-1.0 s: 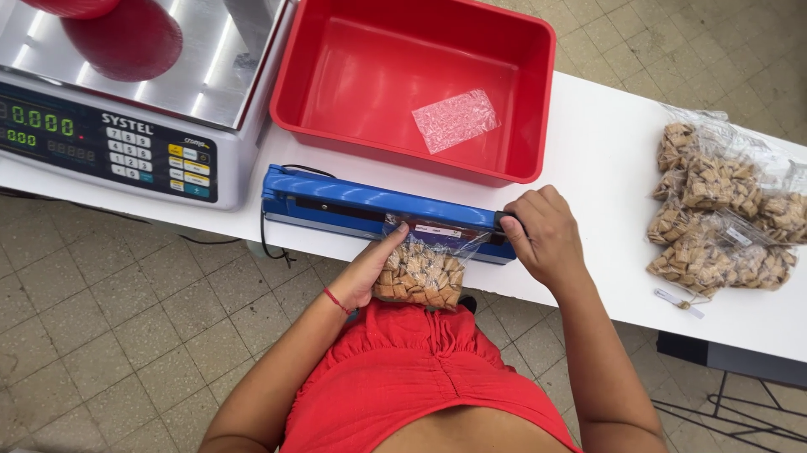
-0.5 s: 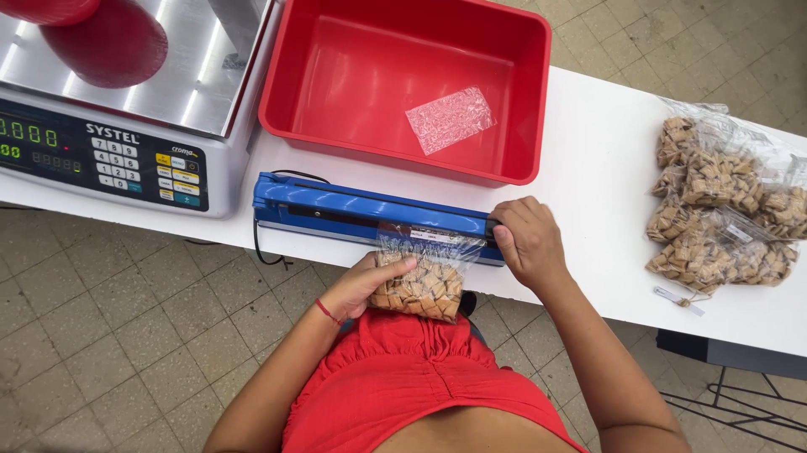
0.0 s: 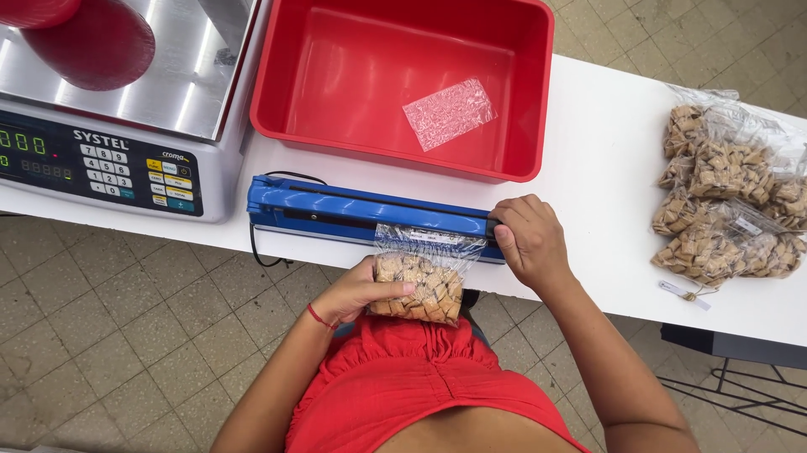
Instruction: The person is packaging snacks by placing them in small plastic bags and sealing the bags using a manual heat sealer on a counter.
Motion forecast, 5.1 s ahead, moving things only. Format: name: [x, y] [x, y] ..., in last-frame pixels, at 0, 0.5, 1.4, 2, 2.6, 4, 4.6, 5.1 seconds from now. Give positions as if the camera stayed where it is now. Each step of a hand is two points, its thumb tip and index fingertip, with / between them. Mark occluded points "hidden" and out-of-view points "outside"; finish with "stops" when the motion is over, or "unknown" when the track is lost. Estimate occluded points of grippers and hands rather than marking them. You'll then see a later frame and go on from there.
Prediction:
right hand: [498, 226]/[491, 222] [498, 225]/[490, 220] [546, 243]/[516, 194] [464, 308]/[470, 240] [449, 306]/[455, 235] [432, 286]/[425, 228] [367, 226]/[361, 198] [485, 235]/[496, 227]

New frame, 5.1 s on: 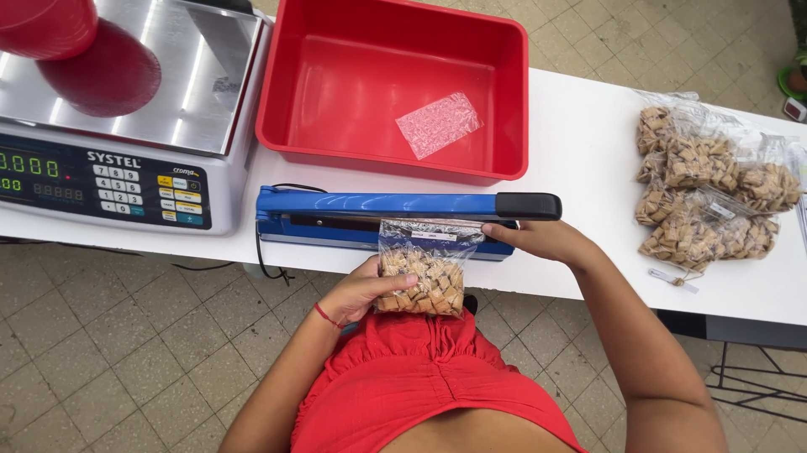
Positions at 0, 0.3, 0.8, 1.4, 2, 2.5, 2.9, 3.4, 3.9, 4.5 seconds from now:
clear bag of square snacks: [422, 272] [420, 271] [424, 276] [426, 276] [486, 299] [568, 313] [651, 263] [753, 195] [732, 199] [722, 191]
left hand: [418, 279]/[417, 261] [403, 276]/[401, 261] [408, 270]/[407, 259] [408, 274]/[409, 261] [483, 330]/[494, 294] [557, 331]/[560, 300] [659, 277]/[644, 251] [777, 223]/[731, 155] [739, 239]/[705, 164] [717, 258]/[726, 193]
right hand: [479, 228]/[488, 221] [481, 228]/[488, 222] [473, 229]/[469, 200] [460, 235]/[457, 197] [499, 263]/[498, 249] [558, 257]/[557, 255] [734, 269]/[715, 253] [754, 236]/[764, 219] [752, 237]/[760, 227] [723, 255]/[727, 240]

